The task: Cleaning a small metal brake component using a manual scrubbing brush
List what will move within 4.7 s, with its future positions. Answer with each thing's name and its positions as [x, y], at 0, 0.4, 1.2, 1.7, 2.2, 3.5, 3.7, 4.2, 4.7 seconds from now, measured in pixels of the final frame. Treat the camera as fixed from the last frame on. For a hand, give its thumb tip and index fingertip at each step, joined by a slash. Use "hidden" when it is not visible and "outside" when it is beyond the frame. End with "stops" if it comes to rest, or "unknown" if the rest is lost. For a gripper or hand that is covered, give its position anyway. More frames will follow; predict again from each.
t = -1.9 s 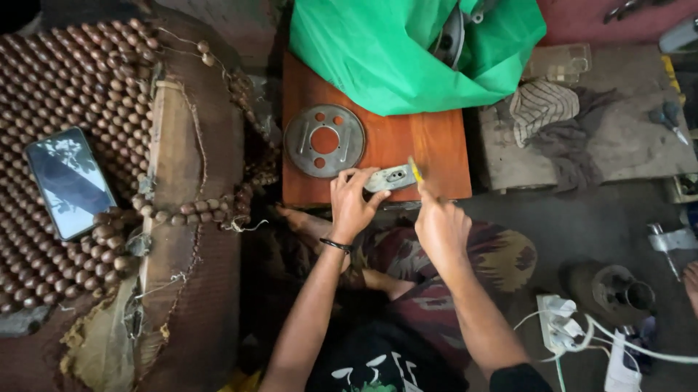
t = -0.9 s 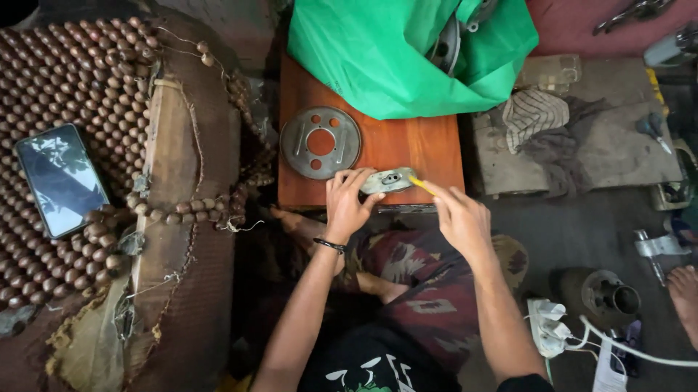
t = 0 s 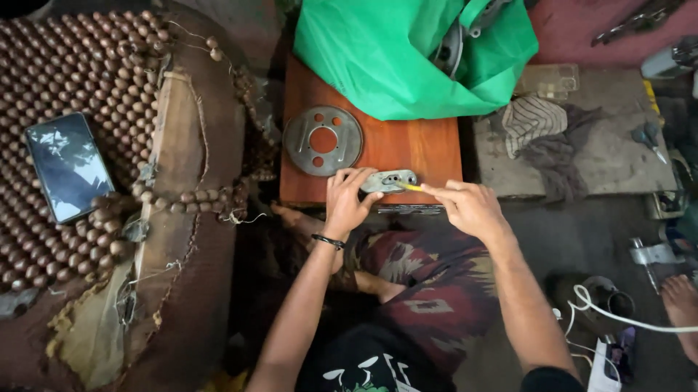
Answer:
yellow scrubbing brush: [418, 188] [420, 174] [419, 182] [421, 176] [422, 180] [419, 179] [418, 184] [420, 175] [413, 186]

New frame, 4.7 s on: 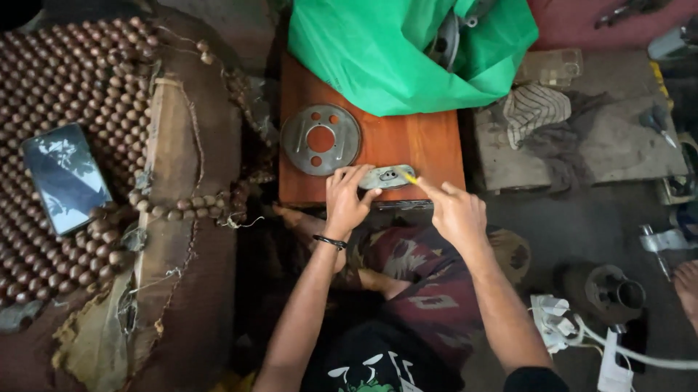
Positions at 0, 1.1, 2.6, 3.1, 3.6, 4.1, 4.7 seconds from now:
yellow scrubbing brush: [414, 181] [410, 188] [423, 185] [429, 182] [420, 186] [417, 186] [407, 190]
right hand: [436, 197]/[421, 186] [436, 206]/[417, 187] [442, 210]/[426, 191] [445, 209]/[430, 187] [439, 210]/[423, 191] [437, 208]/[422, 190] [429, 209]/[411, 194]

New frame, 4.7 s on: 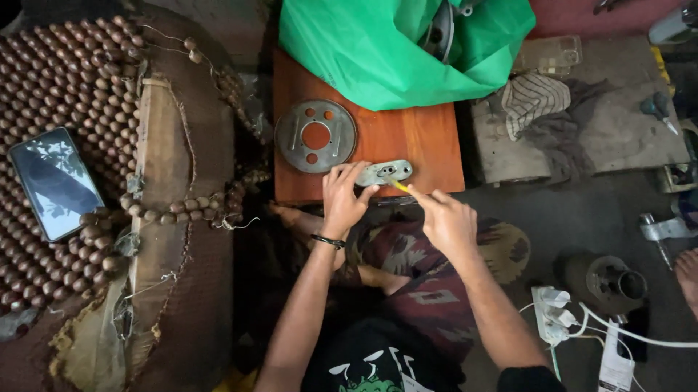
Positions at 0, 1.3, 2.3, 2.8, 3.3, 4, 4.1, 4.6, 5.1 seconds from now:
yellow scrubbing brush: [404, 188] [409, 172] [389, 176] [395, 170] [409, 164] [395, 167] [383, 175] [407, 160] [380, 179]
right hand: [427, 207]/[408, 192] [425, 199]/[408, 177] [414, 202]/[397, 177] [415, 198]/[400, 174] [423, 193]/[409, 167] [411, 193]/[400, 168] [403, 196]/[390, 175] [417, 190]/[409, 166] [401, 203]/[387, 181]

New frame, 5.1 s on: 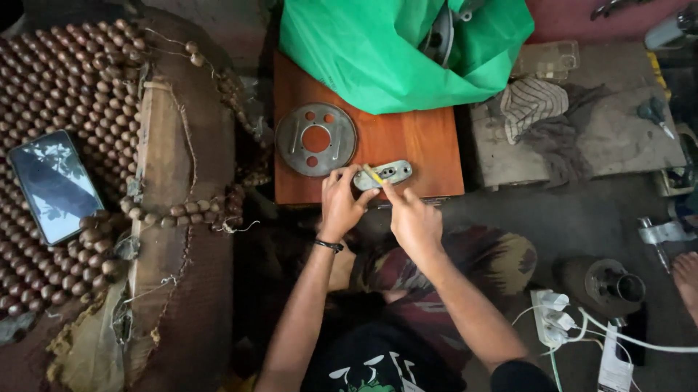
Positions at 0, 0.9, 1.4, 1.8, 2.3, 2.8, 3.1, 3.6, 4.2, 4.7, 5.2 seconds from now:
yellow scrubbing brush: [380, 181] [403, 167] [389, 175] [406, 165] [382, 181] [399, 174] [376, 189] [380, 185] [403, 176] stops
right hand: [401, 205]/[387, 183] [414, 200]/[404, 175] [409, 203]/[397, 180] [416, 196]/[404, 171] [404, 210]/[388, 184] [411, 204]/[395, 179] [398, 217]/[383, 193] [402, 213]/[387, 190] [416, 205]/[403, 182] stops

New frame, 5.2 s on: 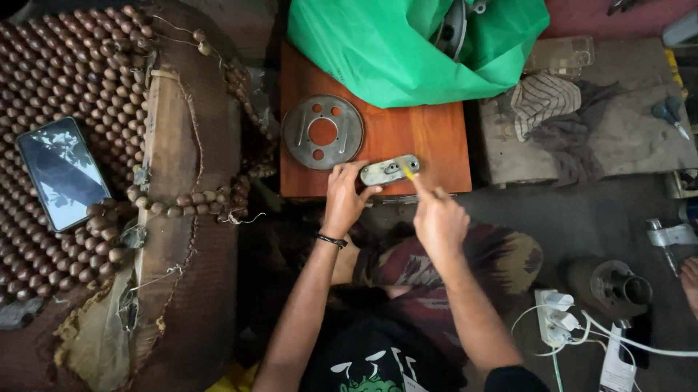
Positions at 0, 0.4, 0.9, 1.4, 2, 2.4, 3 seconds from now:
yellow scrubbing brush: [409, 174] [380, 183] [387, 180] [407, 166] [385, 180] [407, 170] [390, 188]
right hand: [422, 203]/[411, 181] [401, 212]/[387, 187] [406, 205]/[390, 182] [418, 195]/[404, 171] [403, 205]/[387, 184] [419, 200]/[406, 179] [410, 219]/[397, 192]

